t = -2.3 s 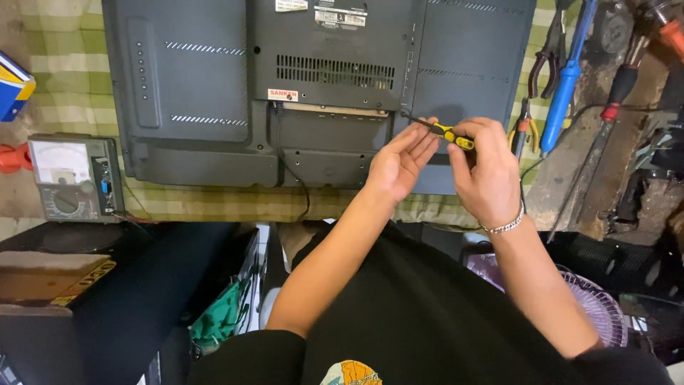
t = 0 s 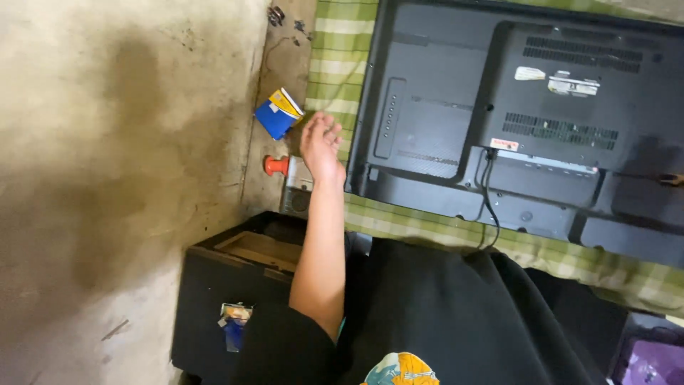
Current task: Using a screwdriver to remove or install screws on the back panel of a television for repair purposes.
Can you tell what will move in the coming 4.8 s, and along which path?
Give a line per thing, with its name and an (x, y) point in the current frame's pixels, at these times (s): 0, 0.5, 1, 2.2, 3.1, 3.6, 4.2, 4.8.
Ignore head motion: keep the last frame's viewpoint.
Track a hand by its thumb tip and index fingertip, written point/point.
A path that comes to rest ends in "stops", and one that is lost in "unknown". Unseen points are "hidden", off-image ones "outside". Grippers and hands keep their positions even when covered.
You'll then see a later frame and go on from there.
yellow and black screwdriver: hidden hidden (671, 191) outside outside (567, 220) (505, 201) (501, 197)
left hand: (320, 120)/(319, 115) (303, 49)/(297, 42) (305, 47)/(303, 37) (441, 150)/(437, 147) (436, 156)/(436, 150) (450, 164)/(451, 162) (443, 169)/(446, 156) (444, 171)/(441, 160)

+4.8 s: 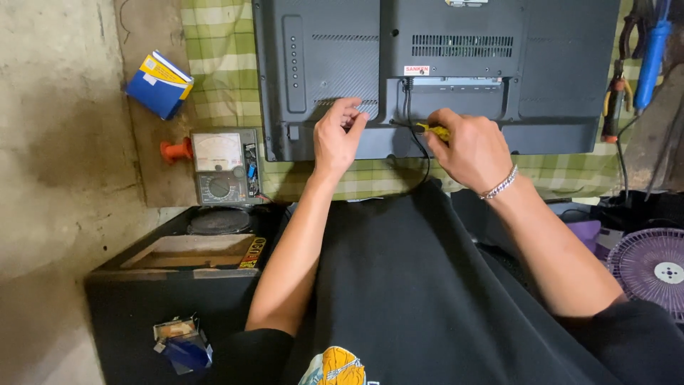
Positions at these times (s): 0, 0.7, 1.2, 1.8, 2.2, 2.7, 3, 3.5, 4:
yellow and black screwdriver: (426, 128) hidden hidden hidden hidden hidden hidden (438, 120) (478, 124)
left hand: (364, 116)/(359, 104) (394, 126)/(389, 137) (373, 108)/(372, 96) (400, 134)/(401, 130) (400, 123)/(389, 137) (406, 124)/(399, 128) (403, 138)/(395, 117) (404, 136)/(398, 115) (429, 154)/(428, 120)
right hand: (431, 136)/(432, 125) (386, 124)/(417, 122) (406, 130)/(415, 122) (406, 130)/(410, 115) (413, 122)/(420, 125) (417, 114)/(428, 113) (437, 117)/(440, 112) (454, 127)/(454, 114) (488, 132)/(493, 118)

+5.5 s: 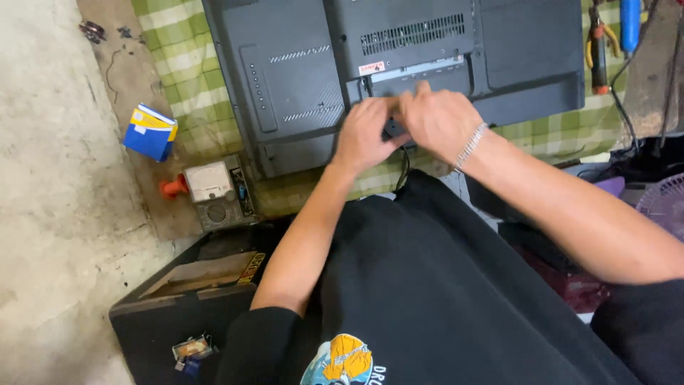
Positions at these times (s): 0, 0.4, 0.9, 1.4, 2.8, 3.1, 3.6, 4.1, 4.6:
yellow and black screwdriver: hidden (400, 116) hidden hidden (464, 141) (450, 137) (412, 137) (398, 138) (393, 127)
small dark screw: (321, 105) (321, 105) (321, 105) hidden hidden (379, 106) (347, 108) (350, 114) (350, 119)
left hand: (412, 134)/(397, 108) (400, 127)/(395, 97) (405, 130)/(398, 126) (411, 119)/(403, 119) (344, 96)/(339, 94) (371, 105)/(375, 102) (346, 115)/(349, 110) (345, 114)/(350, 111) (377, 121)/(388, 114)
right hand: (411, 110)/(418, 112) (408, 95)/(423, 96) (392, 116)/(416, 109) (400, 115)/(408, 129) (476, 150)/(464, 131) (462, 151)/(453, 129) (424, 150)/(416, 131) (409, 151)/(401, 134) (400, 136)/(399, 121)

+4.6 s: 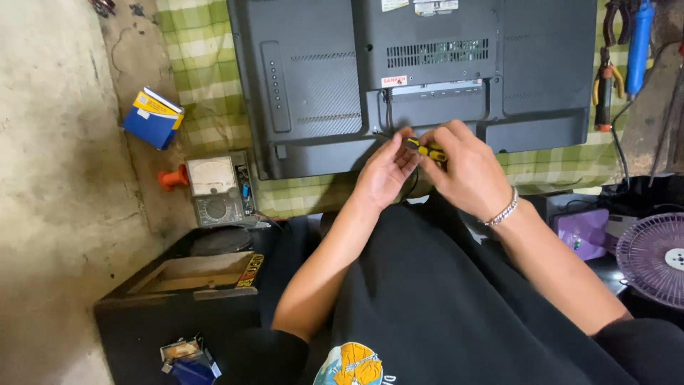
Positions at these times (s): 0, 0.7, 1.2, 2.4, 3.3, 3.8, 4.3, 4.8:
yellow and black screwdriver: (415, 145) (401, 139) (398, 136) (391, 131) (386, 123) (380, 128) (374, 133) (368, 138)
small dark screw: (375, 134) (357, 133) (356, 131) hidden hidden hidden hidden hidden
left hand: (397, 137)/(407, 131) (389, 137)/(399, 129) (389, 135)/(399, 127) (384, 132)/(391, 133) (378, 129)/(391, 134) (333, 148)/(339, 142) (280, 144)/(277, 135) (299, 111)/(254, 96)
right hand: (425, 157)/(425, 143) (403, 149)/(403, 135) (403, 142)/(401, 131) (385, 149)/(391, 121) (389, 144)/(392, 137) (394, 126)/(399, 127) (399, 144)/(398, 133) (395, 151)/(394, 142)

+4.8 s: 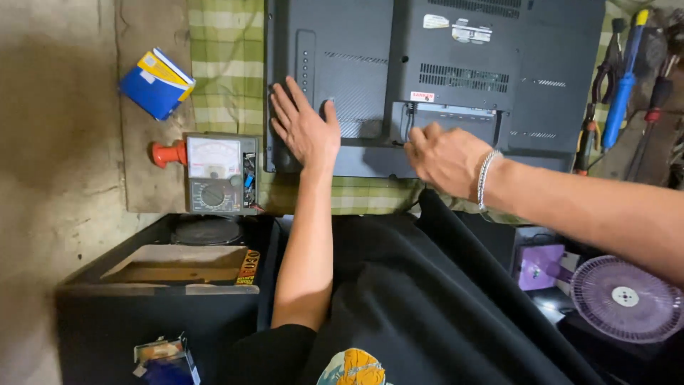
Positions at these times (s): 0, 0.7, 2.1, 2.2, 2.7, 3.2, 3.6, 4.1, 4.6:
yellow and black screwdriver: (405, 144) (406, 146) (427, 129) (429, 127) (496, 132) (518, 199) (585, 220) (597, 203) (554, 166)
small dark screw: hidden hidden hidden hidden hidden (456, 156) (516, 171) (526, 162) (537, 142)
left hand: (329, 105)/(287, 80) (323, 103)/(281, 76) outside outside outside (455, 150)/(456, 152) (514, 169)/(515, 170) (525, 162)/(528, 163) (525, 157)/(525, 151)
right hand: (432, 161)/(431, 153) (419, 162)/(429, 160) (419, 132)/(413, 138) (427, 132)/(422, 142) (499, 145)/(509, 136) (519, 215)/(523, 194) (587, 233)/(592, 215) (595, 216)/(596, 196) (579, 177)/(571, 161)

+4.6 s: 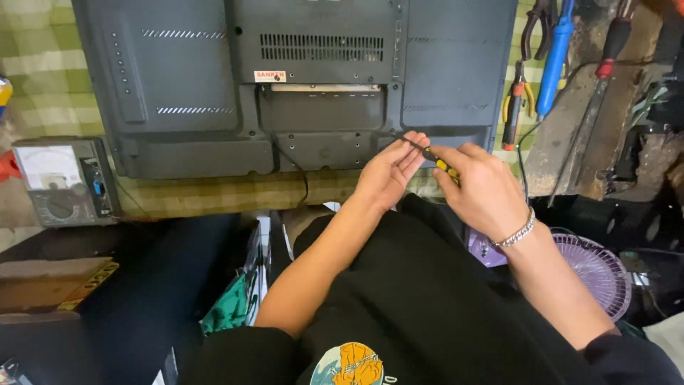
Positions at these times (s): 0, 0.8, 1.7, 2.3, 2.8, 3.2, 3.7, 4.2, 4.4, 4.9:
yellow and black screwdriver: (430, 155) (420, 148) (414, 143) (422, 143) (404, 148) (401, 145) (425, 134) (411, 125) (410, 127) (413, 142)
left hand: (408, 143)/(414, 134) (406, 141)/(413, 130) (401, 133)/(412, 140) (405, 133)/(411, 147) (356, 150)/(370, 145) (42, 54)/(50, 56) outside outside outside (240, 62)/(248, 49)
right hand: (438, 173)/(432, 153) (425, 164)/(419, 145) (425, 162)/(421, 145) (411, 154)/(431, 135) (416, 151)/(431, 146) (412, 138)/(432, 146) (432, 140)/(453, 129) (430, 109)/(445, 126) (424, 117)/(438, 132) (426, 142)/(439, 143)

